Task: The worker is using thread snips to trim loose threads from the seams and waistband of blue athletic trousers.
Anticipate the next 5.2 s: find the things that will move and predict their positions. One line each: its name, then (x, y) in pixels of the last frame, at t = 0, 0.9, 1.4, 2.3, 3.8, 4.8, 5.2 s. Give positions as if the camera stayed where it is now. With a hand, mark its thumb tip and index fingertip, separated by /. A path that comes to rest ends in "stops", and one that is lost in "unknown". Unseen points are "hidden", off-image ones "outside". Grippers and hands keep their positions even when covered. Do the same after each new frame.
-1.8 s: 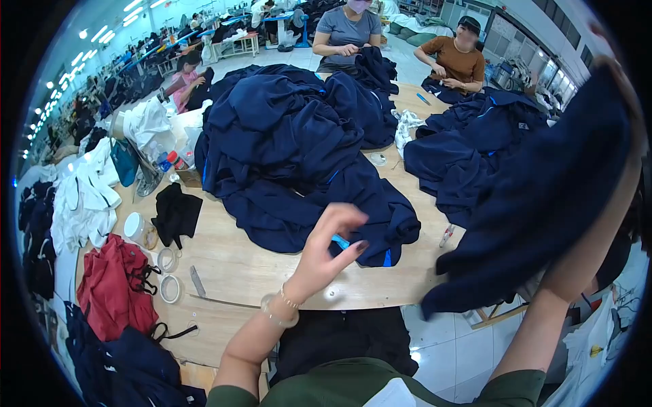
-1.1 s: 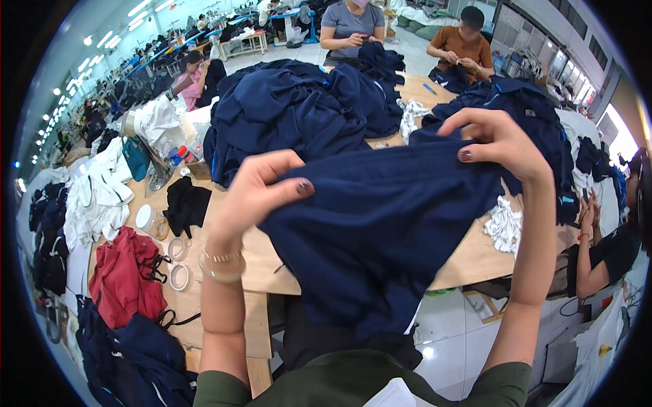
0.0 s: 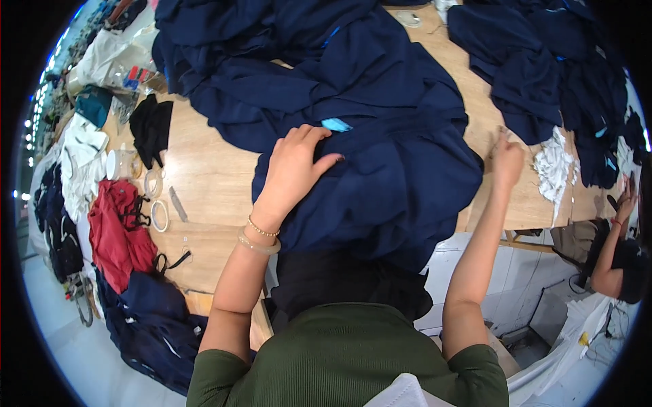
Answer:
navy blue athletic trousers: (377, 188) (337, 198) (324, 197) (338, 199) (343, 202) stops
red-handled thread snips: hidden (481, 140) (383, 182) (404, 182) (427, 136) (394, 178) (399, 179)
left hand: (334, 155)/(327, 135) (314, 141)/(323, 139) (317, 156)/(332, 145) (342, 158)/(352, 158) (341, 157)/(353, 160) (348, 160)/(356, 162) (346, 161)/(353, 164)
right hand: (495, 133)/(503, 146) (467, 140)/(472, 140) (343, 175)/(338, 155) (373, 164)/(374, 157) (422, 147)/(413, 144) (383, 187)/(397, 175) (387, 186)/(400, 176)

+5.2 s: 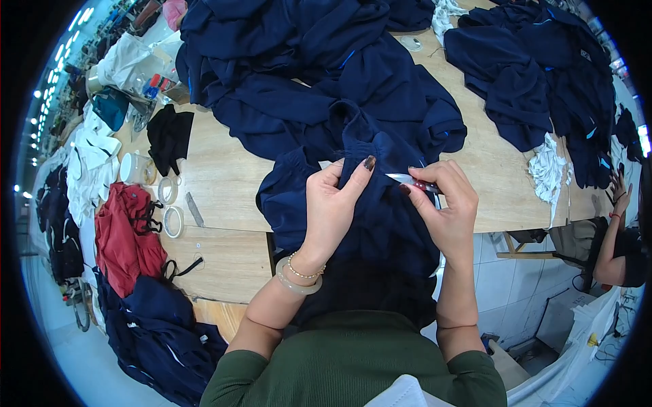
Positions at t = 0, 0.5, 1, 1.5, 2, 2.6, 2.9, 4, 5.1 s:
red-handled thread snips: (413, 182) (410, 183) (408, 181) (404, 186) (408, 187) (418, 185) (409, 182) (490, 166) (403, 191)
left hand: (369, 164)/(374, 168) (372, 161)/(378, 168) (375, 162)/(381, 176) (370, 157)/(367, 187) (376, 161)/(375, 186) (371, 162)/(370, 188) (367, 163)/(365, 193) (330, 155)/(339, 190) (360, 166)/(356, 192)
right hand: (403, 185)/(415, 176) (403, 186)/(413, 176) (402, 185)/(412, 174) (391, 173)/(392, 169) (403, 174)/(403, 170) (406, 191)/(419, 179) (398, 188)/(410, 177) (488, 144)/(481, 143) (394, 200)/(410, 184)

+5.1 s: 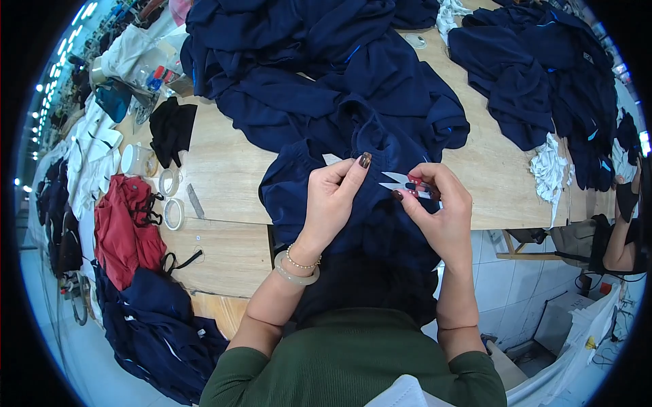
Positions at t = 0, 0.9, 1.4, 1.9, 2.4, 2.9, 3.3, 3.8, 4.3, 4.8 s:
navy blue athletic trousers: (365, 198) (364, 198) (366, 198) (375, 201) (371, 202) (372, 200) (371, 200) (379, 199) (363, 202) (360, 206)
red-handled thread snips: (406, 184) (431, 154) (412, 178) (408, 150) (418, 162) (404, 159) (403, 158) (418, 149) (455, 144) (438, 158)
left hand: (364, 158)/(360, 184) (354, 150)/(360, 181) (356, 150)/(355, 177) (381, 168)/(380, 160) (364, 150)/(369, 151) (365, 151)/(368, 152) (363, 150)/(367, 154) (392, 196)/(391, 182) (321, 154)/(321, 152) (359, 171)/(360, 167)
right hand: (397, 193)/(413, 177) (408, 167)/(416, 150) (390, 179)/(396, 182) (390, 158)/(392, 167) (411, 171)/(421, 157) (399, 168)/(408, 156) (399, 166)/(406, 153) (406, 148)/(394, 145) (432, 158)/(438, 160) (414, 164)/(413, 146)

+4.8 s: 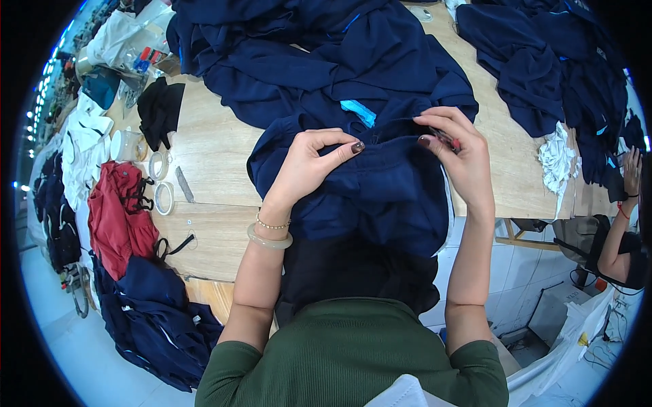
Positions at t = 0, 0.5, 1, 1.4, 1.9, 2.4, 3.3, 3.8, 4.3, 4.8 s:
navy blue athletic trousers: (359, 188) (361, 185) (361, 181) (360, 182) (357, 185) (359, 185) (366, 184) (379, 190) (367, 187) (367, 186)
red-handled thread snips: (446, 139) (491, 118) (474, 134) (418, 140) (413, 159) (407, 160) (394, 145) (401, 141) (428, 147) (403, 143)
left hand: (358, 149)/(360, 145) (352, 144)/(359, 144) (347, 139)/(356, 139) (356, 143)/(362, 144) (364, 144)/(370, 145) (364, 145)/(369, 145) (361, 155)/(347, 138) (385, 152)/(381, 144) (362, 132)/(364, 132) (363, 131)/(365, 130)
right hand: (419, 144)/(418, 124) (457, 106)/(453, 107) (442, 110)/(438, 113) (390, 129)/(389, 126) (412, 162)/(414, 165) (406, 166)/(409, 168) (395, 154)/(397, 158) (402, 148)/(407, 151) (426, 156)/(434, 140) (404, 152)/(407, 135)

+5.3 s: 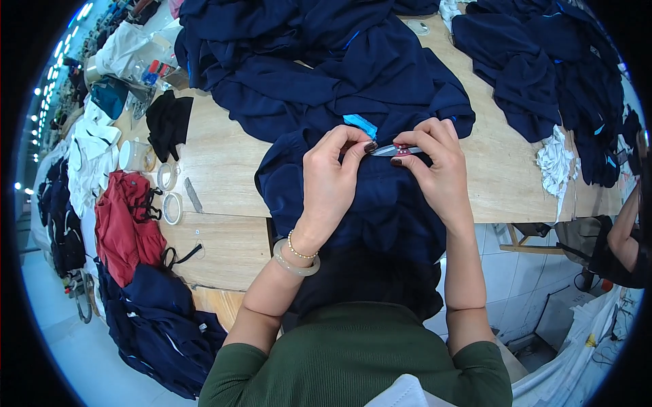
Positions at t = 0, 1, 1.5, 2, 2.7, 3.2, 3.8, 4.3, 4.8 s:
navy blue athletic trousers: (367, 195) (365, 189) (361, 198) (354, 199) (360, 197) (366, 203) (360, 198) (360, 202) (358, 203)
red-handled thread snips: (395, 151) (496, 184) (483, 192) (423, 128) (431, 158) (430, 162) (409, 184) (436, 165) (395, 184)
left hand: (362, 141)/(364, 141) (270, 158)/(291, 128) (305, 170)/(328, 146) (356, 169)/(368, 160) (267, 148)/(276, 145) (370, 196)/(360, 186) (352, 217)/(347, 173) (356, 198)/(357, 165) (355, 195)/(358, 164)
right hand: (397, 158)/(402, 143) (476, 172)/(465, 154) (438, 169)/(423, 160) (395, 122)/(383, 123) (408, 146)/(395, 146) (415, 156)/(410, 150) (392, 188)/(396, 179) (407, 160)/(407, 163) (390, 185)/(398, 184)

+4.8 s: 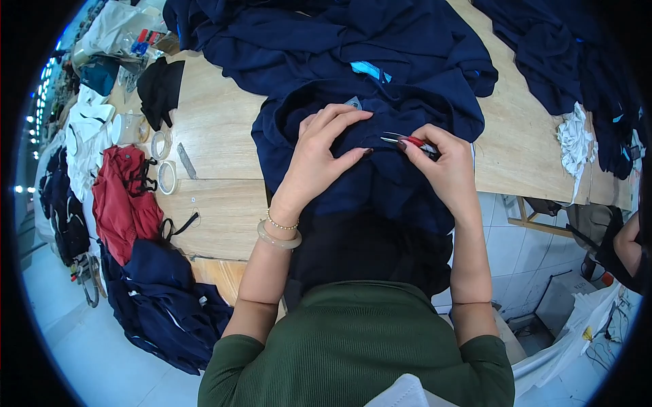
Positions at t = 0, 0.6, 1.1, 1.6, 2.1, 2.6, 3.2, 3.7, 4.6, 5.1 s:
red-handled thread snips: (410, 142) (404, 143) (402, 144) (401, 144) (398, 144) (390, 136) (398, 124) (385, 135) (434, 134) (415, 136)
right hand: (404, 144)/(412, 143) (398, 145)/(408, 146) (398, 146)/(406, 148) (396, 146)/(404, 146) (394, 146)/(403, 147) (384, 139)/(390, 140) (391, 127)/(397, 133) (384, 139)/(392, 136) (433, 140)/(435, 130) (415, 144)/(421, 130)

